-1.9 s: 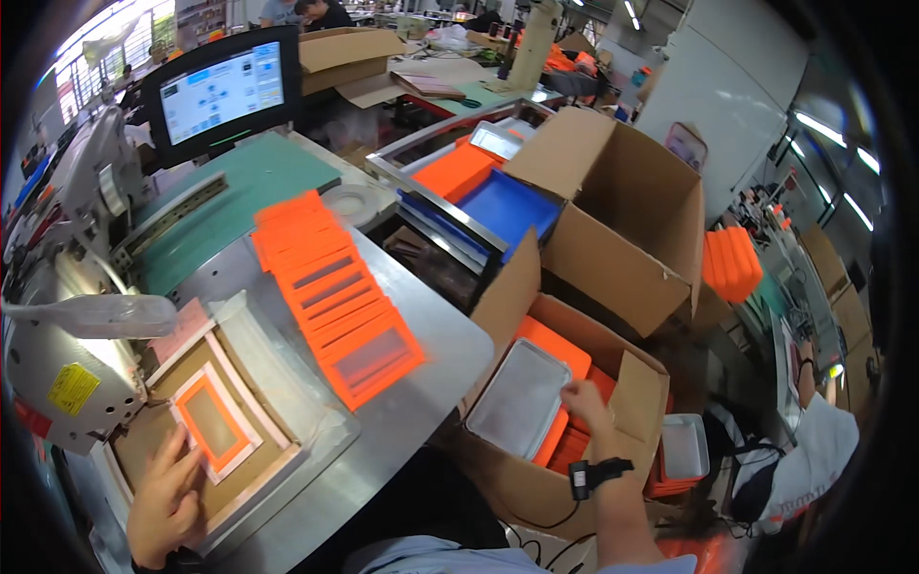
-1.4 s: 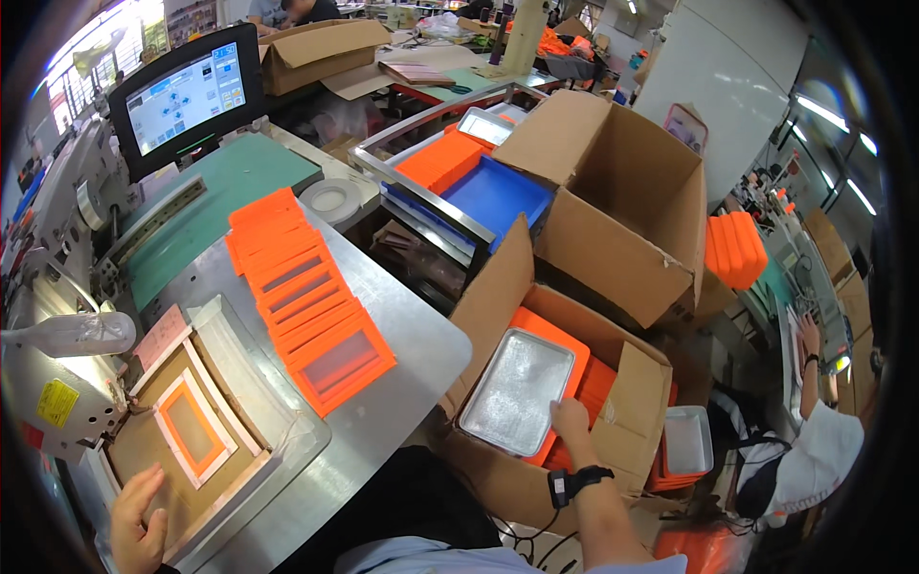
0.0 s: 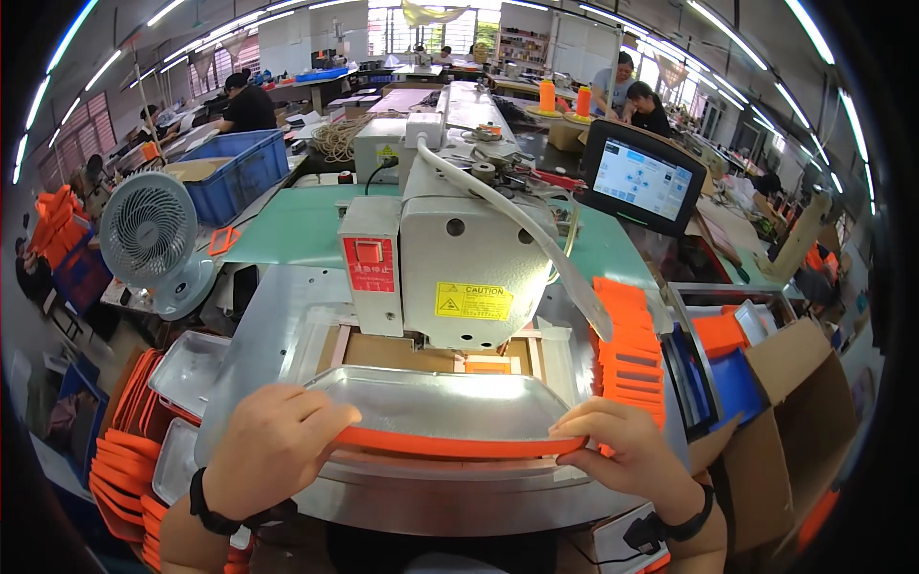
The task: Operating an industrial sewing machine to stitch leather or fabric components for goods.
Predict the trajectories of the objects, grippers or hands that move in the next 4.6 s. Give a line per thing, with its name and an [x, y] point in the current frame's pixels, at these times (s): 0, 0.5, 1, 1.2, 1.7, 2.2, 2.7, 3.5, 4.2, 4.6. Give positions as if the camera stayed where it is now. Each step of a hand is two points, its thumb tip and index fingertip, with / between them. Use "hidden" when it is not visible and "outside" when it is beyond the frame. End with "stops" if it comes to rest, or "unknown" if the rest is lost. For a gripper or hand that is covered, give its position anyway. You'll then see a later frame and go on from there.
orange first-aid case shell with silver lining: [442, 412] [436, 396] [434, 401] [436, 403] [443, 403] [466, 398] [465, 401] [456, 395] [447, 403] [444, 409]
left hand: [332, 439]/[346, 420] [368, 445]/[380, 425] [374, 458]/[391, 442] [381, 461]/[395, 442] [399, 447]/[424, 380] [400, 450]/[444, 393] [397, 475]/[428, 397] [409, 472]/[445, 400] [428, 472]/[473, 406] [426, 471]/[478, 408]
right hand: [556, 468]/[555, 437] [544, 455]/[531, 438] [537, 463]/[530, 441] [534, 466]/[529, 444] [527, 464]/[527, 444] [551, 388]/[535, 378] [520, 380]/[522, 378] [523, 434]/[535, 404] [535, 437]/[532, 350] [539, 441]/[537, 357]

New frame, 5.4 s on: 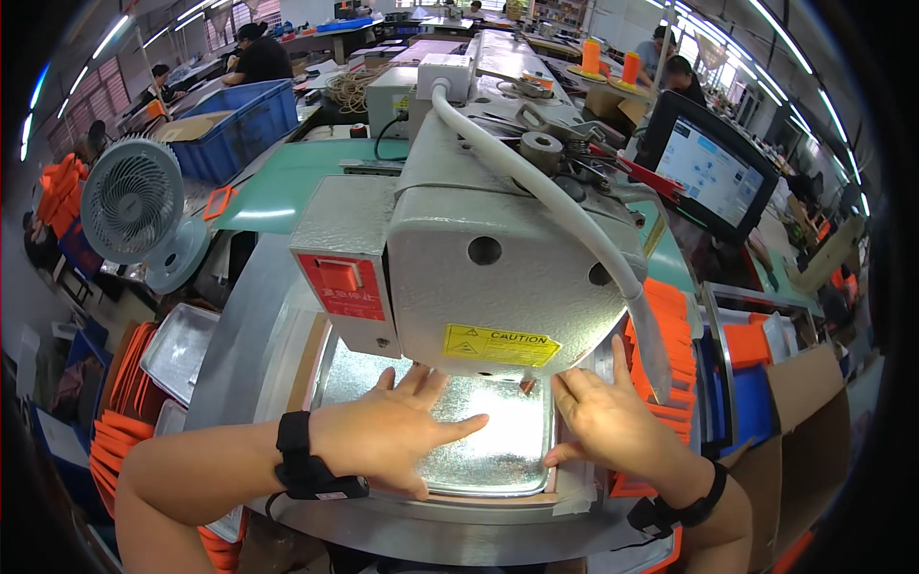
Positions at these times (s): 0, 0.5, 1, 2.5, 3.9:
orange first-aid case shell with silver lining: [445, 423] [444, 419] [421, 410] [445, 383] [446, 407]
left hand: [413, 491]/[483, 420] [417, 488]/[487, 419] [387, 485]/[461, 417] [419, 407]/[438, 356] [368, 386]/[357, 315]
right hand: [544, 466]/[557, 377] [545, 467]/[557, 377] [524, 466]/[537, 383] [533, 376]/[525, 304] [557, 425]/[568, 381]

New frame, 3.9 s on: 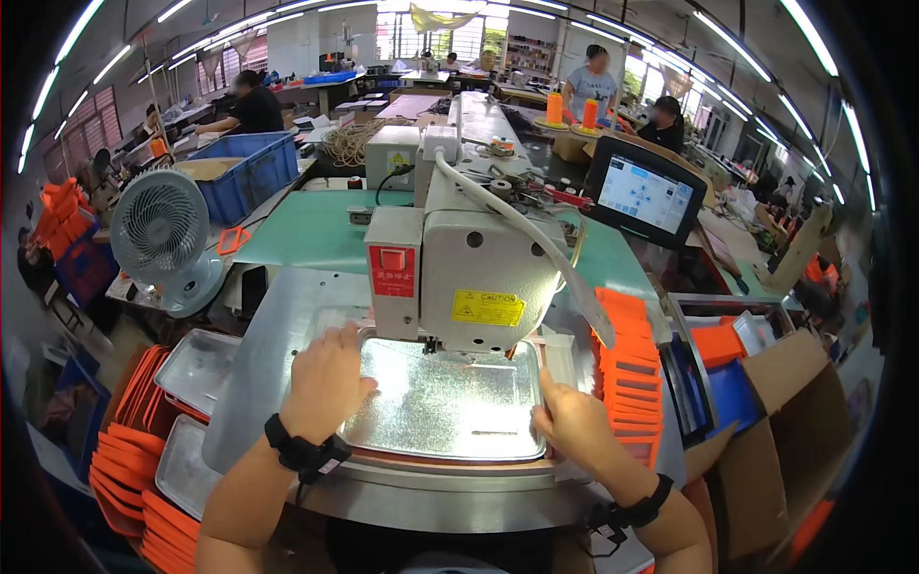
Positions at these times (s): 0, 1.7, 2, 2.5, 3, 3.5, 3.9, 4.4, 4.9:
orange first-aid case shell with silver lining: [445, 402] [263, 330] [277, 331] [316, 332] [273, 324] [243, 426] [234, 432] [208, 447] [166, 474]
left hand: [378, 388]/[367, 329] [259, 408]/[248, 372] [261, 398]/[256, 367] [276, 398]/[286, 362] [258, 398]/[255, 374] [256, 412]/[257, 379] [252, 413]/[241, 376] [240, 432]/[205, 392] [151, 523]/[123, 490]
right hand: [541, 412]/[546, 376] [519, 357]/[522, 360] [503, 360]/[499, 360] [526, 366]/[524, 369] [438, 439]/[427, 406] [359, 474]/[317, 457] [348, 487]/[314, 474] [327, 481]/[294, 463] [322, 571]/[280, 532]

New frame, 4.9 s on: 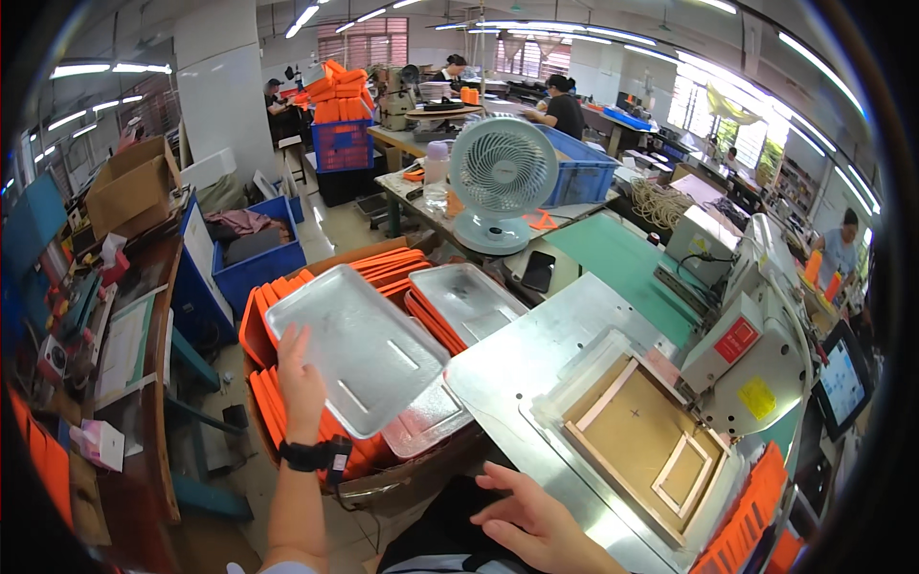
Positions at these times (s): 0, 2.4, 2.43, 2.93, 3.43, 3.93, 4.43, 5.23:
orange first-aid case shell with silver lining: [356, 347] [404, 346] stops
orange-framed clear window patch: hidden [721, 533] [719, 521] [694, 471] [677, 476] [675, 476] [673, 478] [681, 468]
left hand: [303, 369]/[304, 327] [619, 462]/[658, 433] [619, 477]/[659, 450] [608, 422]/[635, 392] [639, 479]/[668, 464] [644, 484]/[674, 460] [640, 479]/[675, 463] [642, 488]/[661, 490]
right hand: [488, 521]/[488, 470] [723, 562]/[733, 543] [721, 554]/[731, 532] [697, 497]/[703, 479] [673, 516]/[678, 491] [689, 500]/[691, 476] [677, 501]/[695, 468] unknown

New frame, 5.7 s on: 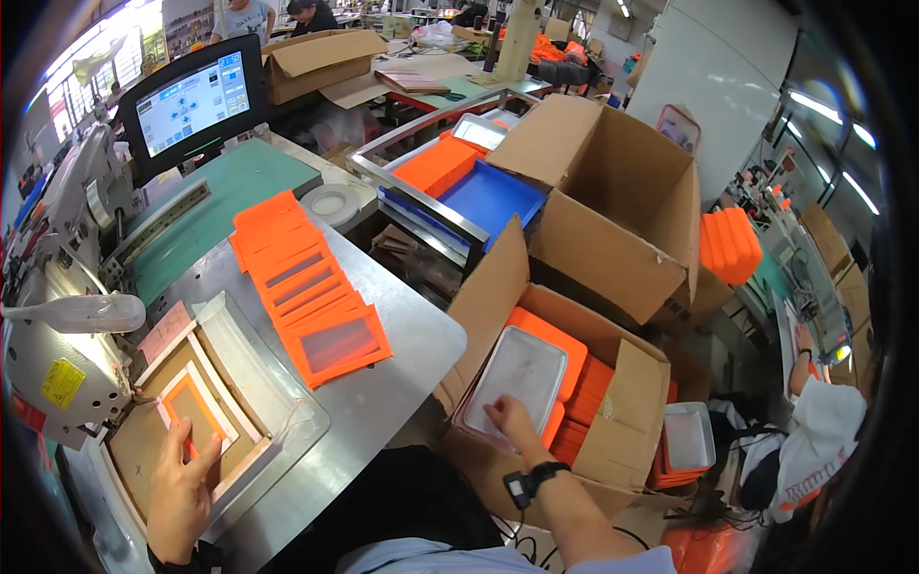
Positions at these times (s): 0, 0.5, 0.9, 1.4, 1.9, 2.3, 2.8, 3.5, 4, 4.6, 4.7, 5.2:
orange first-aid case shell with silver lining: [515, 385] [556, 354] [517, 276] [151, 437] [239, 557] [251, 553] [234, 557] [169, 469] [141, 434] [178, 452] [179, 449] [187, 445]
white gooseneck work lamp: [86, 313] [86, 313] [86, 313] [86, 313] [100, 401] [107, 263] [108, 306] [115, 293] stops
left hand: [206, 468]/[215, 444] [202, 471]/[219, 446] [198, 484]/[178, 438] unknown
right hand: [488, 408]/[497, 409] [566, 370]/[561, 366] [644, 381]/[620, 367] [367, 518]/[326, 517] [503, 565]/[497, 547] [492, 567]/[467, 549] outside/[442, 564] [229, 470]/[209, 461] [181, 403]/[171, 381] [270, 452]/[260, 444] [269, 450]/[262, 442] [272, 450]/[266, 439]

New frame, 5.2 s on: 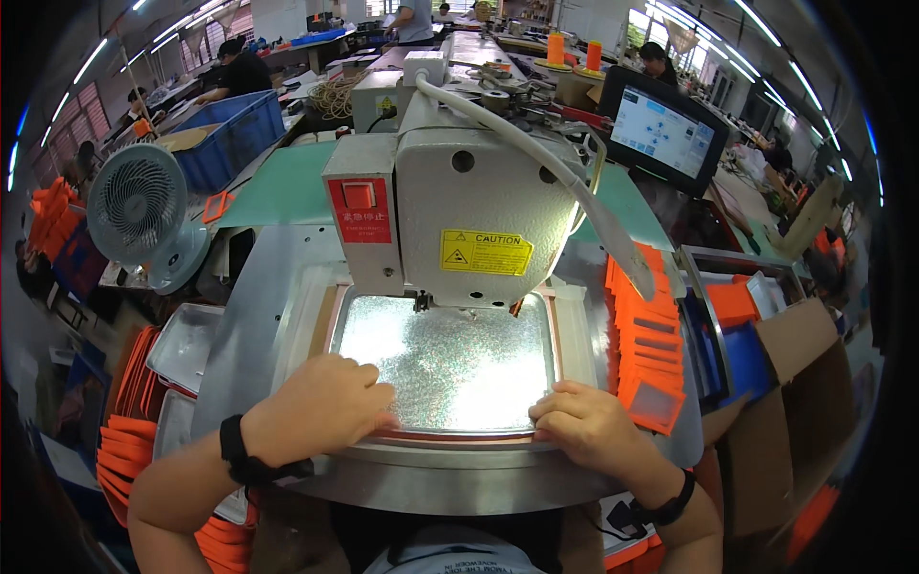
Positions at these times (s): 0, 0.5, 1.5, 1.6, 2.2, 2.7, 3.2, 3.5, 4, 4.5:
orange first-aid case shell with silver lining: [442, 364] [449, 368] [467, 364] [467, 365] [459, 360] [447, 370] [447, 375] [441, 375] [443, 377] [425, 370]
left hand: [380, 431]/[380, 405] [408, 412]/[447, 331] [395, 446]/[433, 359] [396, 444]/[436, 359] [423, 445]/[461, 378] [436, 446]/[477, 383] stops
right hand: [538, 434]/[548, 425] [533, 438]/[537, 429] [528, 374]/[533, 353] [525, 393]/[530, 366] [551, 403]/[548, 361] [554, 410]/[545, 327] [558, 406]/[549, 330] [555, 411]/[547, 333] [551, 414]/[545, 333] [534, 415]/[531, 335]

